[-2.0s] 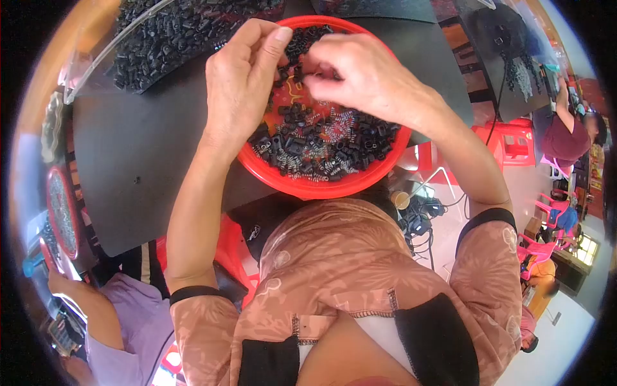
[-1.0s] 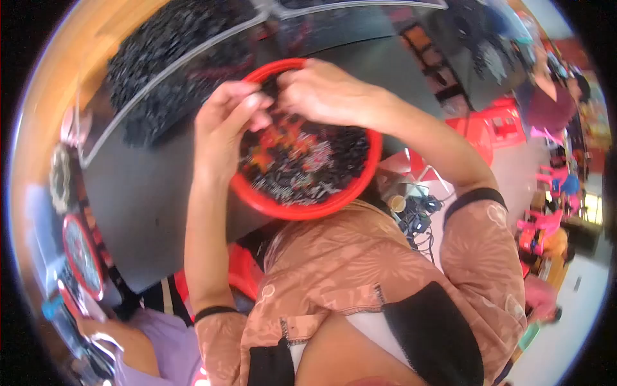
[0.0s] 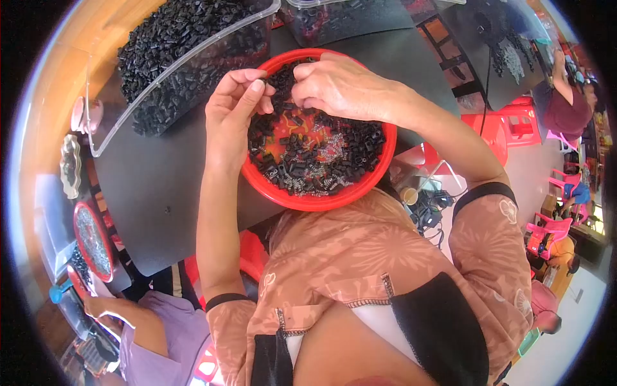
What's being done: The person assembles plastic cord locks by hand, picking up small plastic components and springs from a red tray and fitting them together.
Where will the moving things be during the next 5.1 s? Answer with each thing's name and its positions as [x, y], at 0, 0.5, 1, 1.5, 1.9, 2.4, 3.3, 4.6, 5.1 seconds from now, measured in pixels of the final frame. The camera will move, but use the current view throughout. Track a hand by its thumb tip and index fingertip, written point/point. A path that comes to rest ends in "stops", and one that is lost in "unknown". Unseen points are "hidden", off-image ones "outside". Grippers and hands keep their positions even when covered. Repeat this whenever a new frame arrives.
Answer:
left hand: [260, 82]/[263, 75] [264, 88]/[265, 77] [265, 87]/[266, 77] [264, 87]/[266, 78] [268, 87]/[271, 77] [267, 89]/[268, 81] [266, 89]/[266, 83] [262, 91]/[267, 87] [263, 97]/[267, 89]
right hand: [307, 105]/[309, 101] [306, 106]/[310, 101] [311, 98]/[316, 95] [301, 87]/[301, 83] [303, 101]/[309, 88] [285, 77]/[276, 71] [285, 86]/[284, 79] [296, 103]/[301, 91] [277, 96]/[272, 83]

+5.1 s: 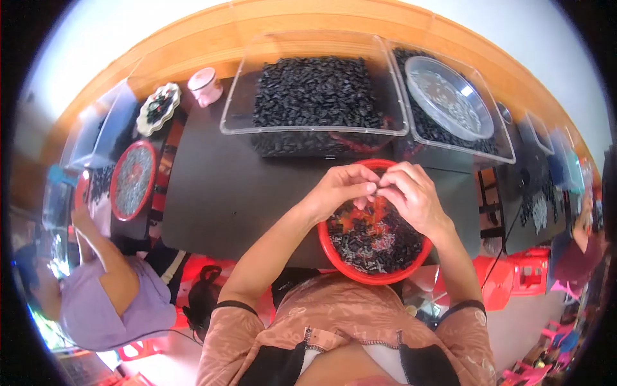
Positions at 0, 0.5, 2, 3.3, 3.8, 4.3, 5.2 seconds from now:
left hand: [374, 186]/[376, 182] [372, 187]/[373, 187] [378, 188]/[376, 178] [370, 175]/[372, 169] [371, 177]/[370, 173] [373, 184]/[369, 182] [371, 182]/[369, 180]
right hand: [382, 191]/[387, 182] [383, 193]/[379, 181] [385, 192]/[380, 185] [385, 178]/[382, 172] [383, 180]/[377, 178] [384, 187]/[381, 186] [385, 187]/[383, 187]

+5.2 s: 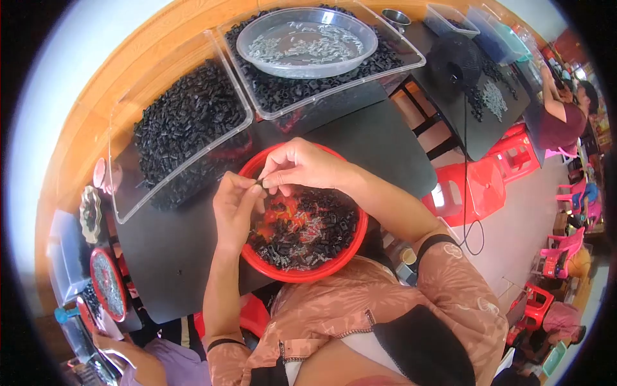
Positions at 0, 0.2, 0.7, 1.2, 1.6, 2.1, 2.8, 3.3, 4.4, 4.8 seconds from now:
left hand: [256, 186]/[252, 186] [261, 192]/[256, 190] [253, 186]/[251, 185] [109, 198]/[111, 196] [196, 255]/[197, 256] [183, 253]/[188, 249] [182, 259]/[189, 255] [185, 266]/[192, 261] [183, 267]/[189, 261] [194, 262]/[201, 255]
right hand: [268, 186]/[268, 185] [272, 191]/[274, 191] [261, 171]/[264, 177] [260, 170]/[264, 178] [283, 153]/[281, 165] [292, 147]/[300, 152] [292, 144]/[308, 148] [357, 136]/[358, 146] [366, 174]/[359, 176] [358, 172]/[348, 174]

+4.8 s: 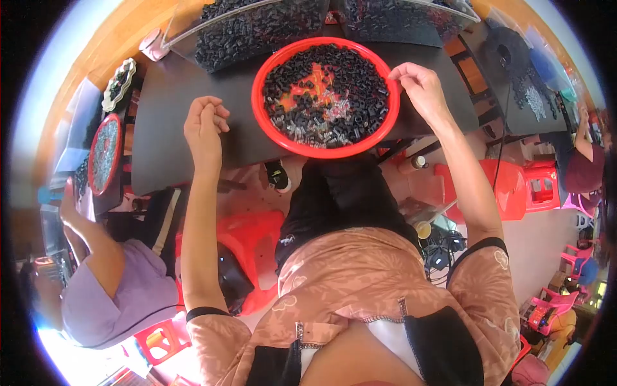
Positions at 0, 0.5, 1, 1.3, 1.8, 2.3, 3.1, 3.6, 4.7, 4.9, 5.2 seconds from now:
small metal spring: hidden hidden hidden [314, 61] [313, 54] [313, 48] [316, 45] [321, 34] stops
left hand: [209, 104]/[220, 101] [294, 60]/[296, 52] [305, 60]/[309, 59] [306, 58]/[310, 63] [306, 56]/[309, 55] [304, 55]/[307, 50] [309, 52]/[309, 47] [317, 73]/[317, 66] [308, 79]/[309, 71] [309, 78]/[310, 70] [307, 64]/[311, 57]
right hand: [403, 77]/[393, 77] [342, 74]/[342, 70] [331, 91]/[333, 85] [322, 67]/[326, 58] [316, 54]/[317, 44] [317, 46]/[319, 51] [321, 42]/[320, 46] [325, 33]/[324, 38] stops

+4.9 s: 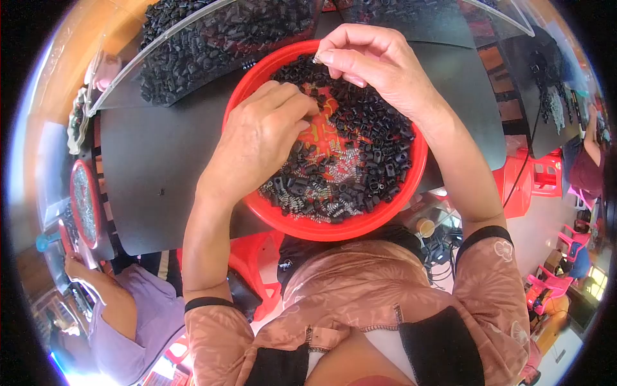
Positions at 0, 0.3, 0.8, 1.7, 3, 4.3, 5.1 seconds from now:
small metal spring: [317, 60] [316, 63] [309, 81] hidden hidden hidden hidden
black plastic cord lock body: hidden [317, 99] [303, 89] [285, 74] [298, 87] [306, 86] [302, 83]
left hand: [303, 123]/[305, 113] [299, 105]/[305, 92] [302, 96]/[292, 64] [279, 74]/[285, 64] [300, 93]/[292, 63] [299, 90]/[303, 97] [295, 90]/[300, 98]
right hand: [324, 58]/[324, 65] [324, 62]/[322, 66] [320, 87]/[317, 82] [327, 113]/[328, 100] [317, 80]/[309, 72] [319, 85]/[315, 89] [312, 90]/[315, 95]

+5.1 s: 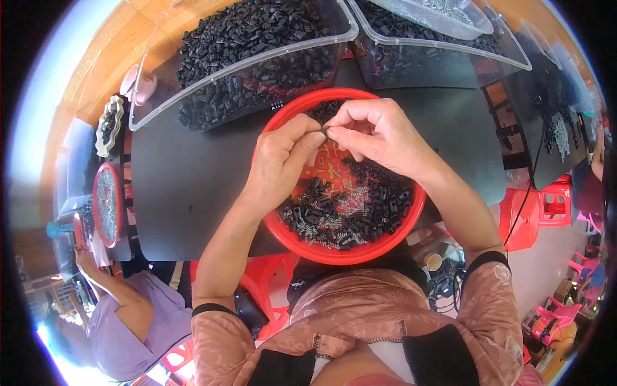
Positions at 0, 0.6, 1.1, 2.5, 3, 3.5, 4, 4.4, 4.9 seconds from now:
black plastic cord lock body: hidden hidden hidden hidden [297, 153] [285, 151] [288, 151] [274, 149] [282, 152]
small metal spring: hidden hidden hidden hidden hidden hidden [289, 152] [276, 152] [281, 151]
left hand: [317, 135]/[321, 142] [323, 142]/[323, 144] [137, 79]/[150, 98] [283, 148]/[281, 138] [290, 158]/[291, 144] [284, 157]/[284, 144] [284, 158]/[283, 149] [268, 150]/[273, 138] [277, 157]/[274, 142]
right hand: [331, 137]/[333, 141] [333, 142]/[334, 141] [334, 116]/[335, 119] [298, 157]/[304, 149] [307, 156]/[310, 154] [328, 170]/[333, 165] [297, 155]/[290, 145] [292, 155]/[286, 150] [290, 148]/[274, 121]

